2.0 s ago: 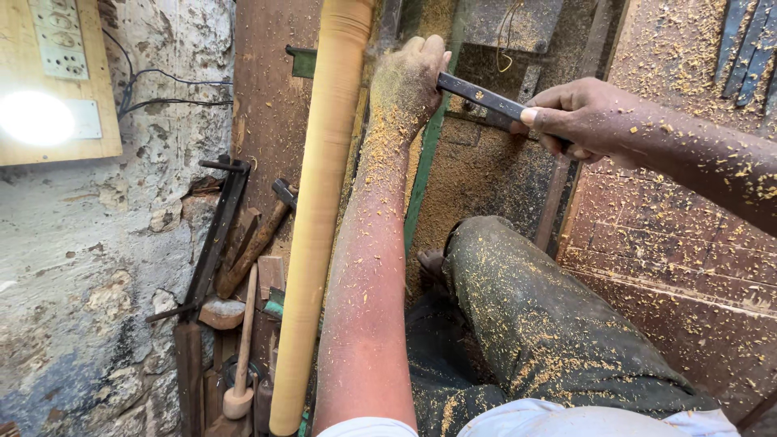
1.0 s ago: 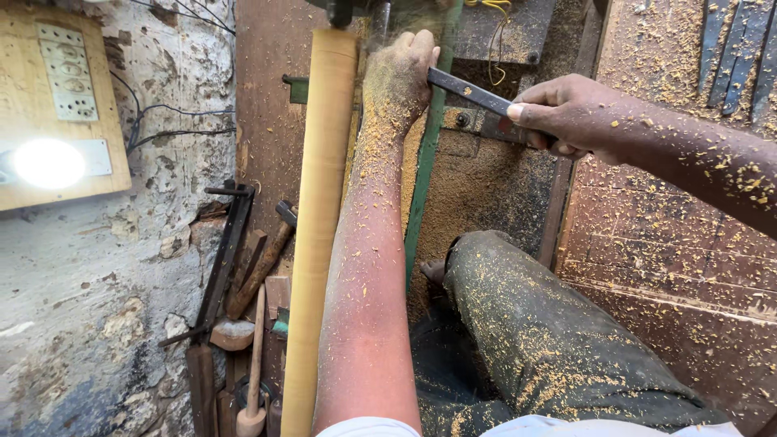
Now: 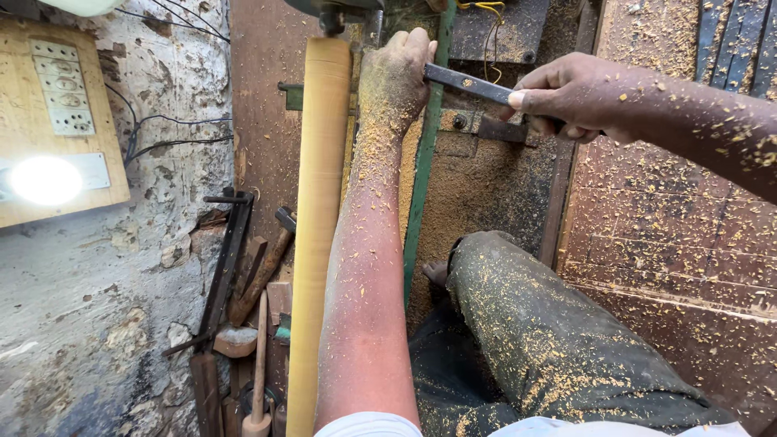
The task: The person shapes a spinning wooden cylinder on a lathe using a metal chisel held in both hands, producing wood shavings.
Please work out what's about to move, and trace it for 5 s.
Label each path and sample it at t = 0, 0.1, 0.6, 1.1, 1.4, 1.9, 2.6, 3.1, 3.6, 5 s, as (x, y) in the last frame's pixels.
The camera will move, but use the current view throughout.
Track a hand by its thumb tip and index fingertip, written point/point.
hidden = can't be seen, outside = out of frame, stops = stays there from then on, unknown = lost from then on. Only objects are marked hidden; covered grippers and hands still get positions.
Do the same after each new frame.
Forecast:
flat metal chisel: (465, 83) (466, 81) (467, 73) (470, 73) (470, 79) (466, 83) (462, 79) (464, 74) (466, 76) (525, 124)
left hand: (436, 42)/(419, 54) (436, 41)/(419, 53) (436, 38)/(417, 54) (437, 39)/(420, 51) (439, 44)/(422, 54) (434, 41)/(420, 53) (432, 31)/(419, 42) (430, 25)/(419, 38) (432, 34)/(420, 48) (485, 91)/(470, 101)
right hand: (507, 98)/(513, 125) (507, 96)/(512, 121) (513, 82)/(516, 104) (516, 80)/(521, 104) (516, 88)/(520, 113) (513, 94)/(527, 126) (506, 97)/(503, 120) (508, 91)/(506, 116) (509, 89)/(513, 114) (587, 134)/(585, 154)

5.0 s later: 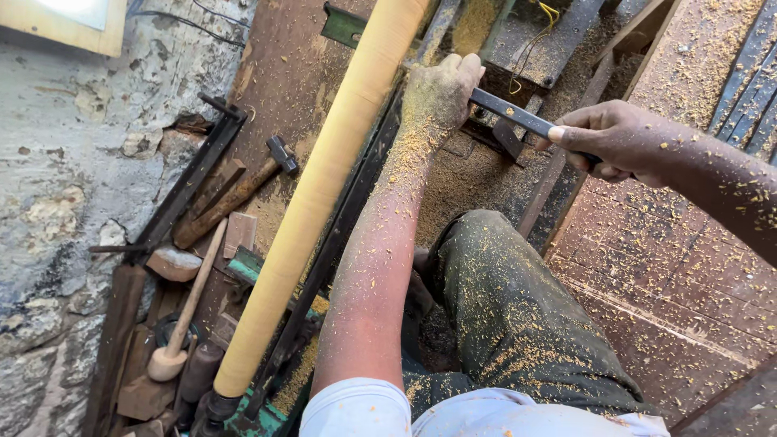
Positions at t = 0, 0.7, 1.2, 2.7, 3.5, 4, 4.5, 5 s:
flat metal chisel: (506, 110) (514, 120) (517, 121) (500, 144) (455, 188) (440, 208) (431, 219) (426, 234)
left hand: (482, 70)/(466, 75) (488, 77)/(474, 83) (482, 84)/(475, 87) (463, 109)/(457, 109) (420, 156)/(416, 156) (405, 177)/(401, 178) (397, 189)/(393, 189) (394, 203)/(389, 204)
right hand: (553, 131)/(544, 151) (560, 139)/(553, 159) (564, 141)/(558, 161) (550, 165)/(542, 180) (496, 211)/(494, 224) (482, 229)/(480, 242) (473, 241)/(471, 253) (465, 255)/(464, 266)

